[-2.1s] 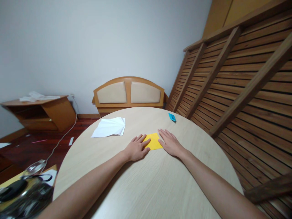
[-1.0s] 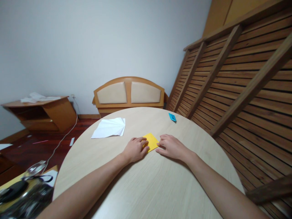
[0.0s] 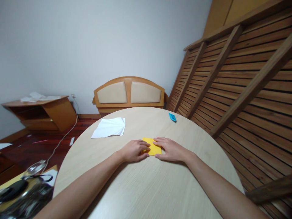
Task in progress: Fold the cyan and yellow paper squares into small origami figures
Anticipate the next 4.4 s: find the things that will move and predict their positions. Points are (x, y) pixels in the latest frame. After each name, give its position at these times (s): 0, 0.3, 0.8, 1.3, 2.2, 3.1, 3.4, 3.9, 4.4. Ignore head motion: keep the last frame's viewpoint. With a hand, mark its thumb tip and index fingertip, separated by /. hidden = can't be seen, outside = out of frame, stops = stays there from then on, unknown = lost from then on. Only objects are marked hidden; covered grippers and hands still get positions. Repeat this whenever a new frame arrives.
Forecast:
yellow paper square: (152, 147) (152, 146) (152, 145) (152, 146) (153, 149) (153, 145) (153, 142) (152, 151) (150, 153)
right hand: (156, 156)/(152, 143) (156, 156)/(152, 147) (158, 150)/(154, 148) (157, 146)/(155, 148) (158, 144)/(158, 146) (159, 141)/(155, 138) (160, 138)/(156, 136) (161, 134)/(159, 133) (165, 135)/(160, 135)

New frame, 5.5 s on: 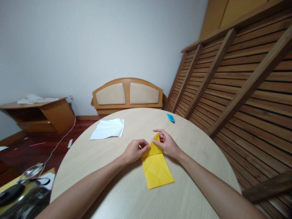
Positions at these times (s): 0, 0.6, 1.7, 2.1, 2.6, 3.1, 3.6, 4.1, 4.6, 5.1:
yellow paper square: (155, 161) (154, 163) (147, 148) (147, 149) (148, 145) stops
left hand: (150, 146)/(149, 149) (150, 147)/(149, 150) (140, 143)/(140, 143) (143, 150)/(145, 143) (143, 148)/(143, 139) (144, 150)/(143, 139) (144, 150)/(143, 139) (144, 150)/(144, 140) (145, 151)/(147, 142) (148, 153)/(150, 145)
right hand: (152, 142)/(153, 132) (154, 140)/(155, 131) (146, 168)/(141, 148) (151, 165)/(145, 147) (156, 161)/(151, 144) (158, 155)/(153, 146) (162, 153)/(151, 148) (162, 147)/(152, 145) (158, 146)/(155, 147) (158, 143)/(156, 144)

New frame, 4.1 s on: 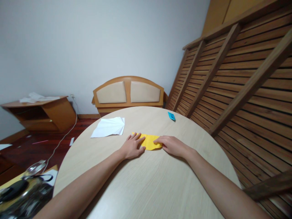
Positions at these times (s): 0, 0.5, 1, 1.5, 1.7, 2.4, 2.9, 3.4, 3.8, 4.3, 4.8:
yellow paper square: (150, 142) (150, 142) (149, 141) (154, 136) (152, 138) (146, 145) (148, 152) (148, 152) (144, 149) (144, 150) (147, 146)
left hand: (145, 148)/(145, 138) (145, 149)/(148, 140) (148, 151)/(150, 143) (146, 137)/(146, 144) (145, 134)/(146, 139) (141, 132)/(142, 132) (148, 138)/(146, 138) (148, 138)/(146, 140) (144, 137)/(141, 138) (141, 138)/(141, 140) (147, 147)/(147, 138)
right hand: (163, 145)/(153, 143) (159, 144)/(156, 145) (159, 141)/(157, 142) (160, 136)/(160, 134) (160, 136)/(159, 135) (162, 140)/(154, 139) (158, 144)/(153, 140) (154, 143)/(155, 148) (158, 141)/(162, 148) (155, 152)/(151, 146) (153, 151)/(149, 145)

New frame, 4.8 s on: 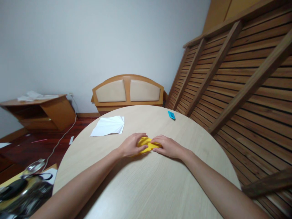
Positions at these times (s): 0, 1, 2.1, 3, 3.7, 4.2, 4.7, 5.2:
yellow paper square: (147, 145) (148, 143) (150, 141) (156, 143) (151, 144) (152, 144) (152, 144) (148, 142)
left hand: (147, 146)/(147, 137) (145, 152)/(149, 142) (143, 141)/(147, 136) (149, 151)/(153, 136) (150, 157)/(151, 142) (148, 148)/(150, 147) (146, 143)/(146, 144) (143, 141)/(144, 141)
right hand: (153, 150)/(149, 144) (155, 147)/(152, 142) (156, 138)/(152, 137) (160, 134)/(155, 132) (154, 145)/(149, 141) (152, 152)/(150, 147) (155, 146)/(156, 147) (153, 147)/(148, 146)

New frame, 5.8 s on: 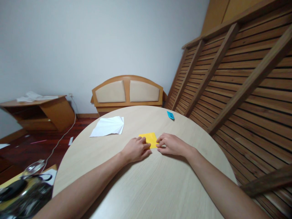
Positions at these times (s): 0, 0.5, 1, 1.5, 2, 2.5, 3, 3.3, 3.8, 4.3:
left hand: (152, 152)/(148, 150) (149, 149)/(147, 144) (149, 150)/(149, 143) (149, 150)/(149, 143) (148, 151)/(149, 143) (149, 152)/(149, 145) stops
right hand: (159, 149)/(158, 150) (156, 148)/(153, 149) (161, 144)/(153, 141) (160, 142)/(154, 141) (158, 143)/(151, 143) (159, 142)/(153, 143) (158, 144)/(153, 143) (155, 143)/(151, 136) (153, 144)/(151, 139) (152, 147)/(152, 141)

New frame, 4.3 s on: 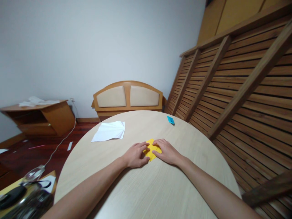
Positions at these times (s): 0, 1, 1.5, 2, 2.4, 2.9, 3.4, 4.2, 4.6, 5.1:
yellow paper square: (151, 150) (151, 150) (151, 150) (151, 149) (151, 144) (150, 139) (149, 141) stops
left hand: (149, 158)/(150, 151) (149, 159)/(151, 149) (149, 160)/(151, 149) (149, 159)/(151, 148) (150, 151)/(152, 143) (145, 143)/(148, 139) (146, 145)/(147, 143) (145, 145)/(147, 143) (146, 148)/(149, 145) (145, 148)/(149, 145)
right hand: (153, 151)/(153, 146) (151, 153)/(150, 143) (150, 157)/(150, 143) (151, 153)/(150, 143) (153, 144)/(150, 138) (152, 138)/(151, 133) (153, 142)/(151, 140) stops

